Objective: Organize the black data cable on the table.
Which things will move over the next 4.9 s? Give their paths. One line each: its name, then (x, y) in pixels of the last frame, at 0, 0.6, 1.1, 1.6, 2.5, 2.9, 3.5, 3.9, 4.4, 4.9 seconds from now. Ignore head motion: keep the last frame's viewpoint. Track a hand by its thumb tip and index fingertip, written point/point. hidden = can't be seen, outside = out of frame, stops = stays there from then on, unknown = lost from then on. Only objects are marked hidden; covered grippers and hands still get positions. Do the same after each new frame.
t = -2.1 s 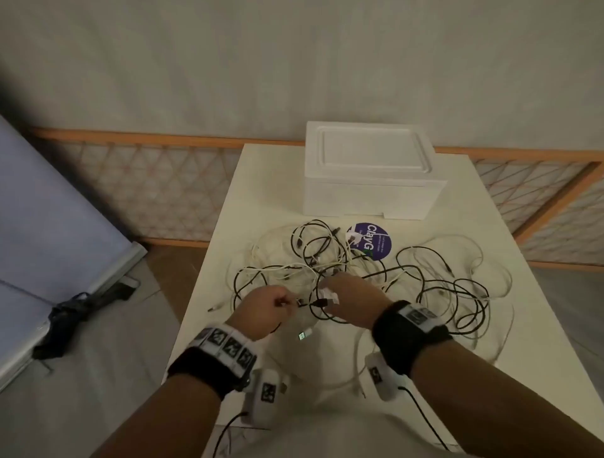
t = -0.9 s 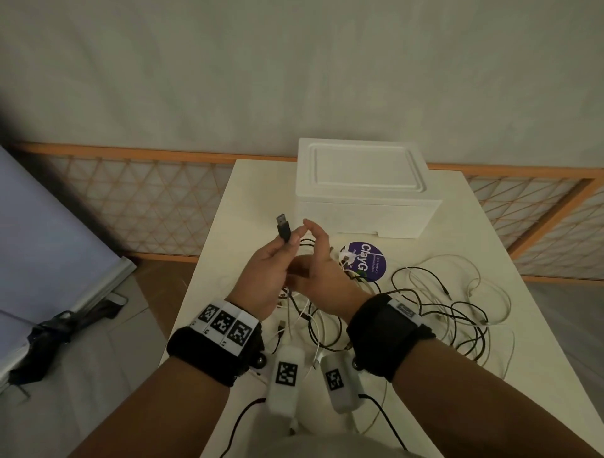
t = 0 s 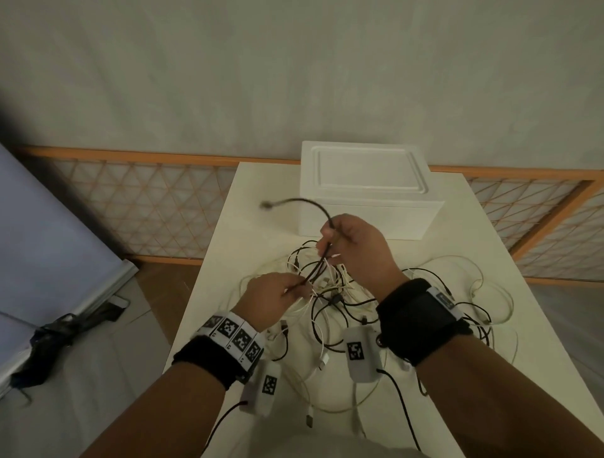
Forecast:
black data cable bunch: (324, 253) (311, 251) (288, 273) (238, 341) (255, 315) (255, 328) (250, 345) (271, 328) (259, 340) (283, 328)
left hand: (311, 285)/(313, 285) (305, 275)/(306, 273) (233, 223)/(235, 231) (235, 289)/(232, 288) (266, 320)/(273, 326) (270, 333)/(273, 343) (259, 317)/(267, 324) (282, 346)/(277, 348) (267, 332)/(272, 340) (283, 294)/(296, 298)
right hand: (328, 234)/(323, 237) (317, 257)/(321, 265) (323, 282)/(323, 292) (354, 312)/(351, 316) (283, 327)/(289, 329) (284, 330)/(286, 320) (307, 313)/(306, 307) (306, 338)/(309, 343) (292, 338)/(303, 347) (283, 296)/(284, 302)

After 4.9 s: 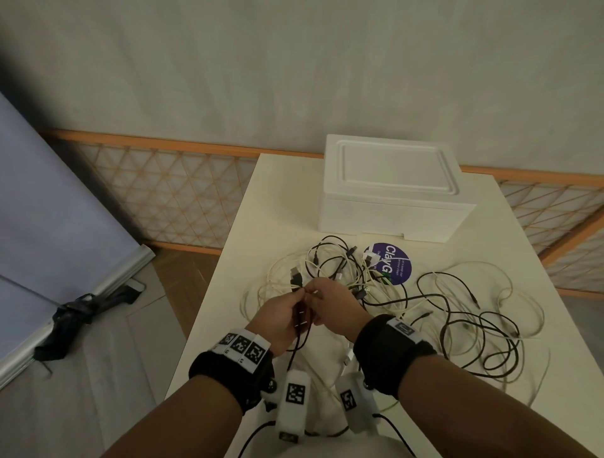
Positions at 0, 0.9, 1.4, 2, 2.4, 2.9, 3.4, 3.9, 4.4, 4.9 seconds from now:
black data cable bunch: (302, 326) (286, 335) (286, 329) (275, 298) (321, 331) (297, 333) (301, 325) (341, 355) (345, 350) (365, 350)
left hand: (304, 291)/(317, 296) (291, 289)/(304, 300) (291, 284)/(304, 288) (198, 264)/(202, 270) (317, 296)/(318, 301) (296, 287)/(301, 296) (219, 285)/(225, 283) (307, 311)/(317, 308) (320, 303)/(339, 299) (351, 298)/(360, 301)
right hand: (304, 293)/(304, 299) (306, 283)/(300, 282) (302, 284)/(299, 286) (318, 304)/(317, 301) (315, 277)/(313, 283) (340, 328)/(337, 300) (360, 336)/(372, 352) (390, 299)/(378, 297) (350, 301)/(352, 304) (363, 295)/(373, 274)

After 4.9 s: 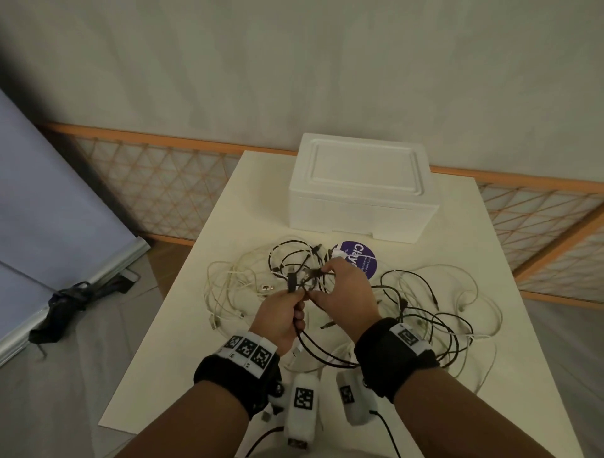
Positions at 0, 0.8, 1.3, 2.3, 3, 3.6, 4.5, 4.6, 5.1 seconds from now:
black data cable bunch: (307, 342) (303, 331) (287, 308) (282, 311) (285, 355) (286, 316) (304, 391) (295, 403) (284, 383)
left hand: (301, 293)/(308, 295) (294, 272)/(298, 276) (236, 266)/(238, 273) (286, 238)/(292, 240) (279, 288)/(279, 290) (293, 288)/(303, 291) (244, 317)/(241, 328) (257, 320)/(249, 331) (274, 317)/(281, 342)
right hand: (309, 290)/(322, 270) (303, 277)/(300, 267) (321, 306)/(323, 301) (299, 283)/(297, 259) (413, 282)/(424, 289) (283, 327)/(279, 321) (378, 327)/(374, 323) (323, 334)/(333, 318) (287, 343)/(311, 344)

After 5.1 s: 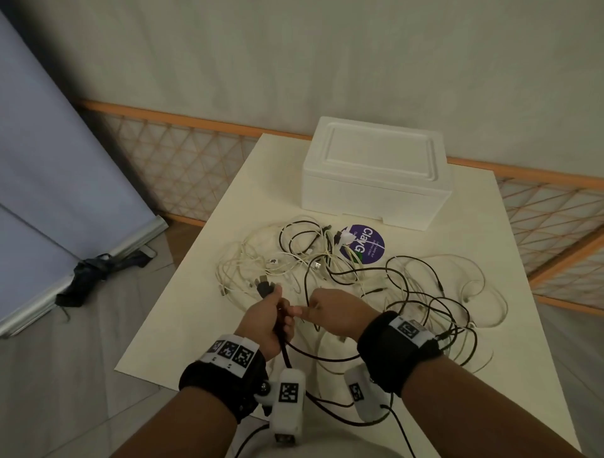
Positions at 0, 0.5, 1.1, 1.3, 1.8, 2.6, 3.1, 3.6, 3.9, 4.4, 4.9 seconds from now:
black data cable bunch: (285, 345) (300, 321) (274, 293) (275, 289) (305, 250) (311, 259) (301, 259) (290, 258) (303, 252) (313, 249) (315, 225)
left hand: (280, 285)/(285, 306) (298, 273)/(320, 288) (263, 236)/(265, 245) (280, 238)/(269, 241) (319, 199)/(319, 201) (317, 217)/(319, 224) (309, 207)/(311, 215) (283, 205)/(289, 210) (307, 217)/(309, 206) (317, 202)/(315, 193) (310, 227)/(315, 224)
right hand: (290, 308)/(313, 313) (314, 266)/(312, 264) (330, 255)/(317, 240) (310, 249)/(306, 252) (322, 235)/(325, 219) (315, 219)/(327, 214) (307, 229)/(310, 219) (319, 238)/(316, 239) (319, 200)/(314, 200) (327, 219)/(320, 211) (322, 190)/(312, 180)

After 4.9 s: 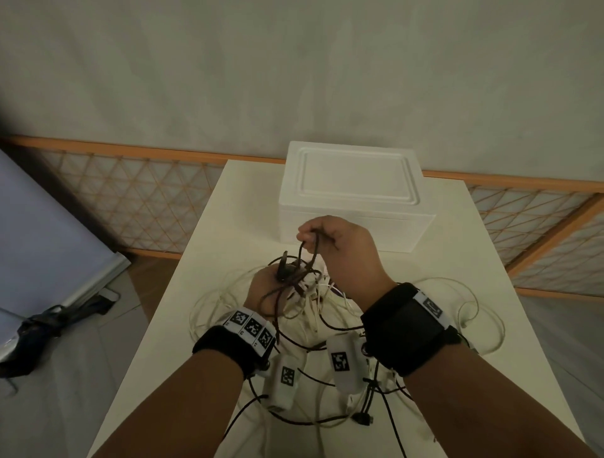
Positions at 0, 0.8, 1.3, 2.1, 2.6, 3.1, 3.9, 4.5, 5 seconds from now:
black data cable bunch: (302, 276) (308, 311) (261, 322) (274, 326) (303, 334) (297, 311) (296, 303) (298, 330) (304, 328)
left hand: (295, 273)/(301, 269) (276, 261)/(272, 269) (229, 254)/(231, 283) (185, 294)/(178, 322) (320, 301)/(319, 291) (277, 270)/(285, 277) (245, 267)/(249, 272) (286, 277)/(280, 273) (281, 291)/(279, 303)
right hand: (308, 240)/(296, 234) (420, 171)/(409, 164) (278, 339)/(279, 322) (370, 298)/(380, 309) (310, 318)/(319, 320) (318, 308)/(316, 307) (351, 306)/(362, 312) (289, 297)/(294, 285) (356, 291)/(371, 307)

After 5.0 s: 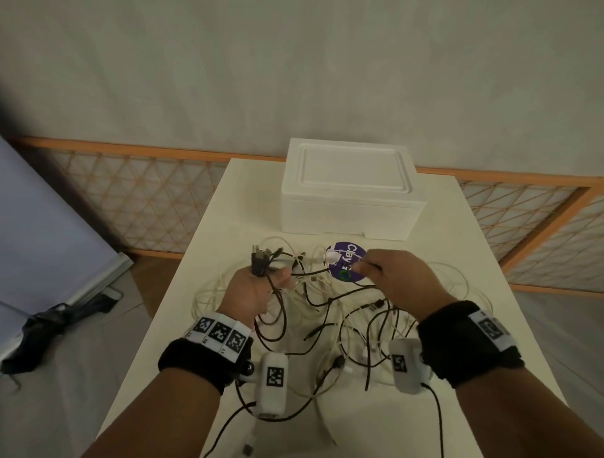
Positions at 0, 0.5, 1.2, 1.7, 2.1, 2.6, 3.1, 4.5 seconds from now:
black data cable bunch: (307, 297) (284, 309) (261, 291) (295, 311) (280, 341) (277, 345) (297, 351) (296, 339)
left hand: (285, 265)/(284, 277) (281, 256)/(282, 272) (241, 245)/(250, 265) (222, 279)/(215, 283) (272, 293)/(280, 304) (256, 282)/(258, 300) (232, 311)/(221, 322) (294, 278)/(302, 283)
right hand: (353, 262)/(367, 277) (281, 316)/(287, 263) (261, 312)/(264, 318) (358, 323)/(362, 305) (265, 265)/(274, 254) (243, 334)/(263, 273) (349, 324)/(363, 343) (285, 271)/(297, 277)

